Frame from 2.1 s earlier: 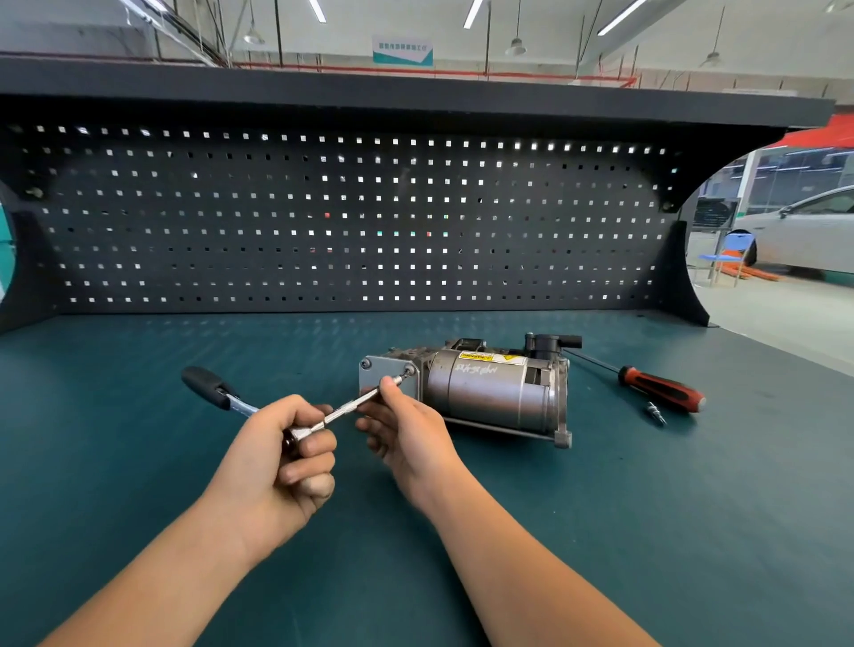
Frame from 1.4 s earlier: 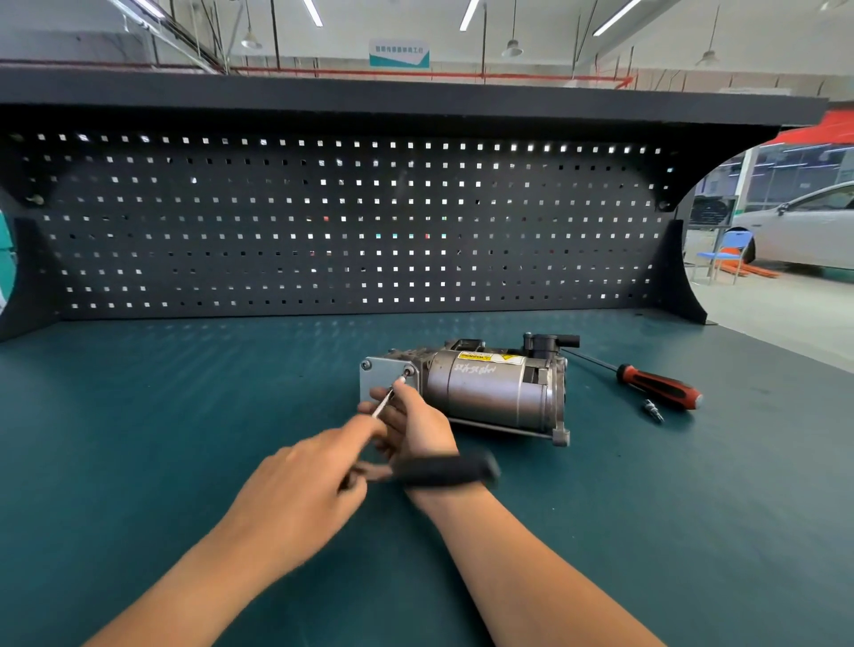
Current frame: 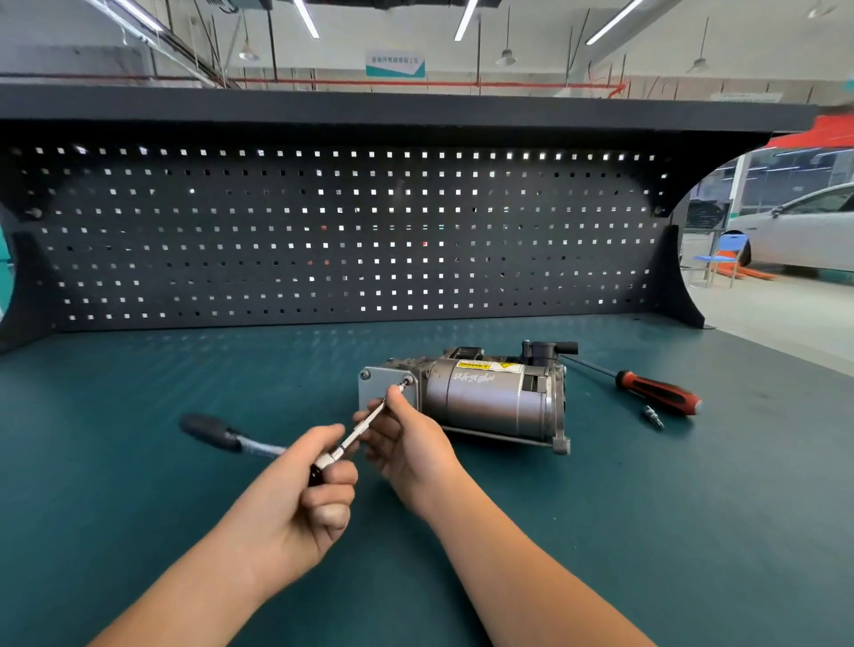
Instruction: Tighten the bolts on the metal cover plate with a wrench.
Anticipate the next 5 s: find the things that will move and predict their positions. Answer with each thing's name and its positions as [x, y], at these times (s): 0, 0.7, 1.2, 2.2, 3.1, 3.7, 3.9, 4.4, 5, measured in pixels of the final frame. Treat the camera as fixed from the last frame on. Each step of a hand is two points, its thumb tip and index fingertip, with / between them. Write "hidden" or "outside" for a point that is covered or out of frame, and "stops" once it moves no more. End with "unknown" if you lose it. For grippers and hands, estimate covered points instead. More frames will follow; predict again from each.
ratchet wrench with black handle and extension: [287, 454] [301, 418] [355, 499] [380, 503] [348, 444] [373, 473] [373, 480] [374, 505] [263, 426]
left hand: [343, 419]/[348, 436] [352, 412]/[367, 421] [320, 461]/[362, 415] [380, 457]/[388, 407] [356, 440]/[368, 419] [345, 476]/[407, 431] [346, 481]/[408, 438] [348, 490]/[359, 521] [320, 457]/[346, 420]
right hand: [383, 388]/[365, 409] [380, 387]/[366, 410] [377, 399]/[364, 413] [381, 390]/[379, 415] [378, 389]/[369, 413] [378, 402]/[367, 418] [377, 404]/[374, 429] [380, 407]/[372, 433] [380, 397]/[354, 424]

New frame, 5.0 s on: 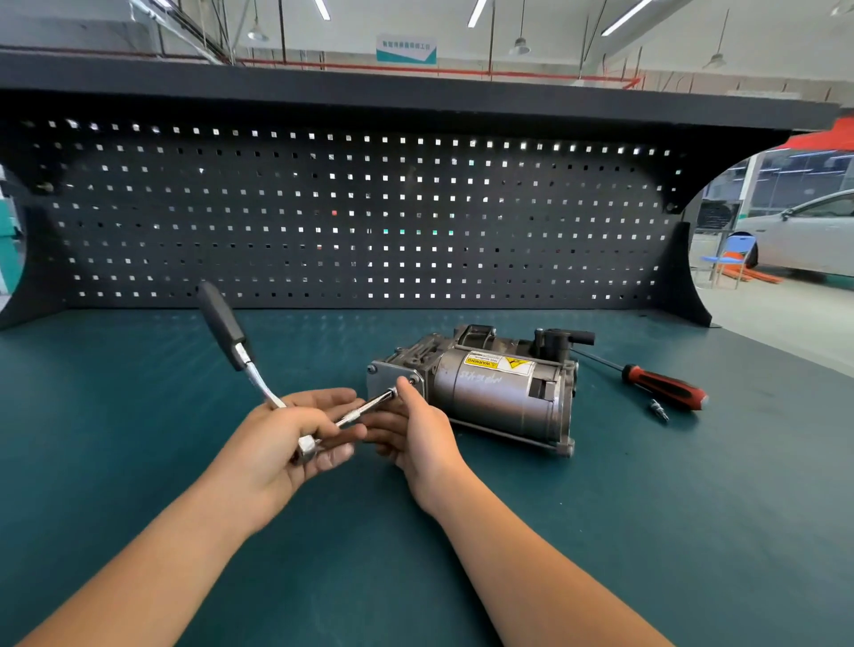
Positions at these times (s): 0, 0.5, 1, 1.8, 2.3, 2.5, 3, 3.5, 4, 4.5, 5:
ratchet wrench with black handle and extension: [278, 403] [247, 389] [241, 395] [245, 405] [265, 417] [296, 426] [245, 397] [244, 398] [235, 407] [247, 412] [231, 393]
left hand: [334, 435]/[359, 400] [292, 417]/[320, 388] [293, 419]/[316, 386] [299, 424]/[319, 398] [324, 426]/[337, 421] [338, 456]/[364, 435] [294, 416]/[317, 389] [292, 417]/[319, 396] [295, 421]/[321, 403] [314, 419]/[327, 391] [288, 402]/[299, 396]
right hand: [391, 380]/[365, 405] [369, 394]/[356, 411] [365, 398]/[353, 414] stops

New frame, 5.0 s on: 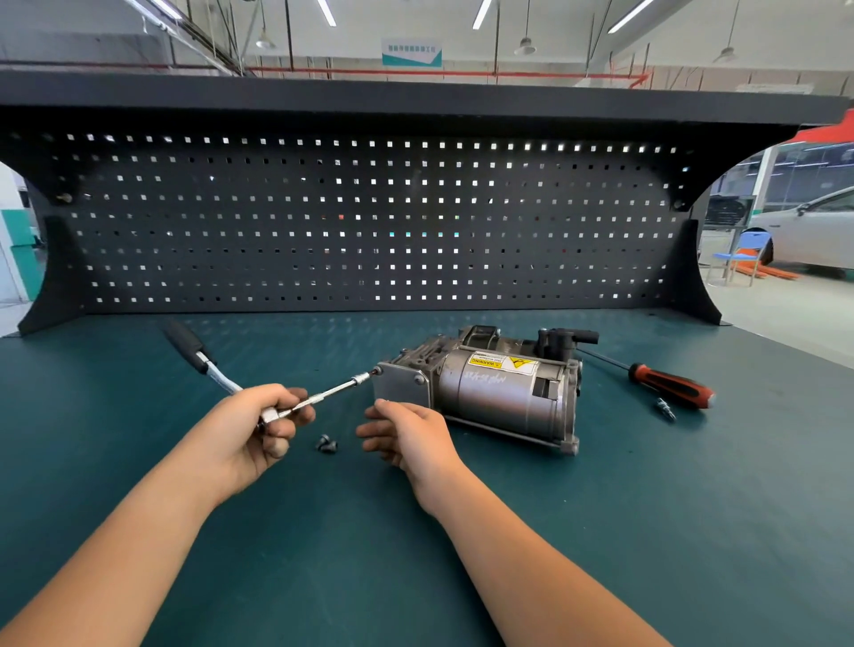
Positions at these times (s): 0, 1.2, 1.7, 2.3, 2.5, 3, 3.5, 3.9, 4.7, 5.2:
ratchet wrench with black handle and extension: [242, 394] [181, 491] [168, 479] stops
silver air compressor with metal cover plate: [483, 386] [482, 383] [481, 384] [468, 386] [458, 389] [446, 393] [433, 377] [427, 369] [484, 359] [482, 355]
left hand: [297, 403]/[307, 397] [134, 472]/[188, 463] [457, 431]/[462, 432] [531, 363]/[533, 402] [509, 371]/[498, 412] [474, 377]/[458, 409] [449, 361]/[409, 399] [445, 354]/[411, 387] [471, 367]/[442, 326] [484, 306]/[449, 298]
right hand: [371, 402]/[361, 414] [548, 390]/[575, 356] [546, 369]/[573, 372] [529, 366]/[550, 379] [503, 392]/[519, 389] [506, 381]/[526, 350] [485, 397]/[498, 406] [458, 408]/[486, 375] [446, 423]/[461, 440] [588, 232]/[584, 245]

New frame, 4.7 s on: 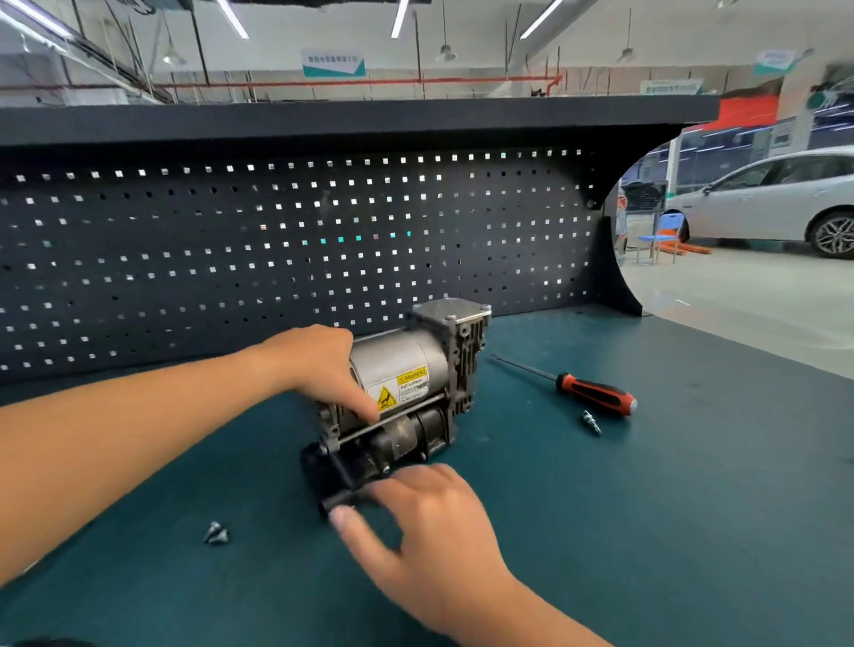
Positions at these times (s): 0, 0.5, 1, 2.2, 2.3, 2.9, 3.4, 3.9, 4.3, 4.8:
silver air compressor with metal cover plate: [398, 400] [395, 397] [398, 394] [436, 461] [438, 464] [427, 494] [390, 442] [383, 445] [380, 437] [337, 436]
small metal bolt: [220, 536] [220, 536] [220, 536] [220, 536] [220, 536] [220, 536] [220, 536] [220, 536] [244, 530] [277, 521]
small metal bolt: [212, 531] [212, 531] [212, 531] [212, 531] [212, 531] [212, 531] [212, 531] [212, 531] [240, 540] [279, 553]
left hand: [378, 416]/[347, 370] [384, 347]/[353, 337] [360, 340]/[351, 340] [295, 425]/[328, 414] [297, 425]/[324, 420] [286, 534]/[318, 510] [283, 429]/[302, 425] [209, 519]/[220, 490] [225, 517]/[240, 508] [285, 531]/[282, 523]
right hand: [331, 508]/[361, 515] [486, 254]/[487, 265] [453, 287]/[470, 312] [583, 383]/[536, 389] [579, 391]/[534, 395] [564, 427]/[536, 430] [514, 395]/[485, 405] [439, 466]/[477, 381] [430, 496]/[478, 380] [382, 457]/[404, 407]

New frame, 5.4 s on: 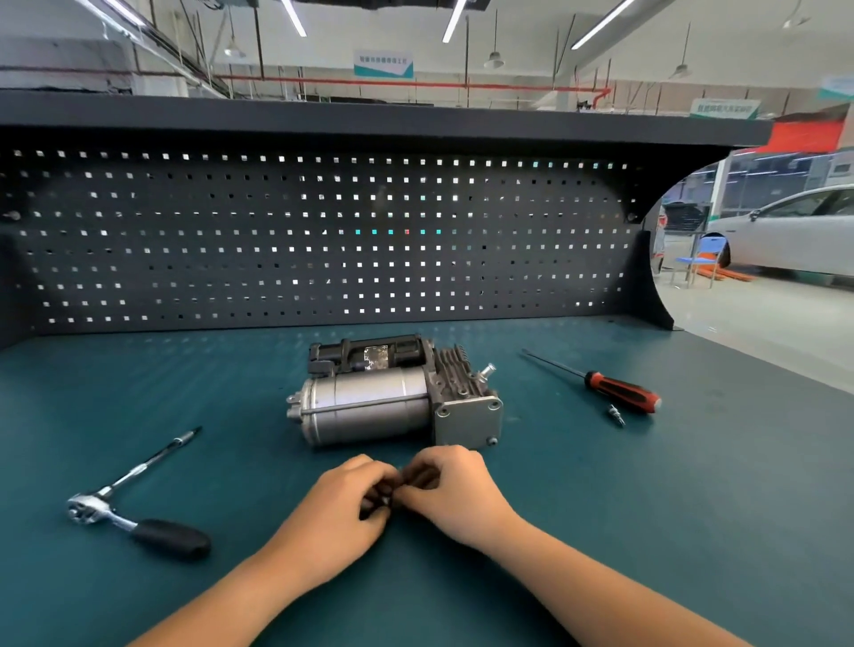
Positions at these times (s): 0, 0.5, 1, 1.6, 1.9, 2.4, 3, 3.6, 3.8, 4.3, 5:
ratchet wrench with black handle and extension: [119, 515] [119, 515] [119, 515] [128, 519] [127, 519] [93, 467] [386, 505] [432, 555] [432, 561] [432, 557] [447, 544]
small metal bolt: [396, 494] [459, 419] [442, 411] [442, 413] [452, 408] [445, 417] stops
small metal bolt: [383, 500] [365, 498] [347, 496] stops
left hand: [383, 503]/[412, 486] [377, 504]/[395, 503] [344, 483]/[347, 492] [130, 489]/[115, 501] [117, 490]/[117, 497] [79, 382]/[111, 401] [405, 516]/[419, 473] [456, 622]/[470, 563] [454, 613]/[475, 537] [450, 599]/[470, 519] [468, 563]/[482, 506]
right hand: [396, 486]/[397, 476] [458, 418]/[456, 412] [444, 414]/[442, 409] [442, 408]/[446, 415] [453, 402]/[462, 428] [434, 451]/[455, 478] [419, 420]/[401, 438] [420, 445]/[400, 457] [426, 451]/[411, 467] [426, 448]/[412, 461] [431, 430]/[413, 451]

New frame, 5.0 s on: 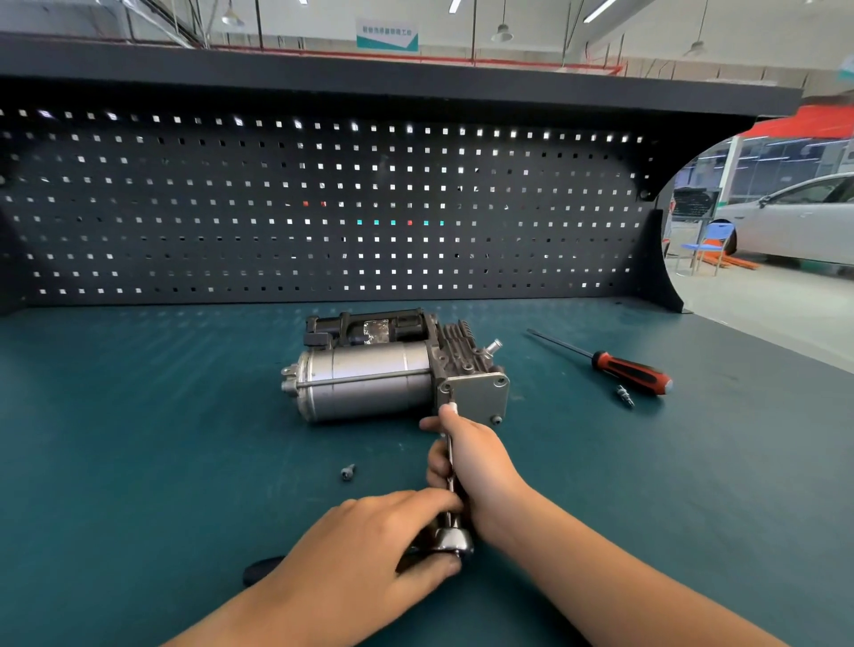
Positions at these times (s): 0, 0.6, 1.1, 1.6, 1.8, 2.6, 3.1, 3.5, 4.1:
ratchet wrench with black handle and extension: [451, 523] [434, 538] [437, 539] [437, 543] [435, 545] [427, 549] [430, 546] [430, 545] [454, 546]
left hand: [472, 544]/[488, 485] [444, 582]/[467, 506] [441, 598]/[477, 489] [465, 561]/[479, 493] [464, 559]/[482, 503] [458, 555]/[482, 504] [459, 552]/[481, 500] [459, 556]/[482, 503] [443, 621]/[443, 610]
right hand: [433, 406]/[414, 427] [450, 434]/[442, 432] [450, 405]/[450, 402] [432, 393]/[435, 403] [436, 387]/[437, 404] [449, 394]/[453, 397] [449, 392]/[448, 397] [449, 394]/[444, 410] [431, 426]/[422, 455]

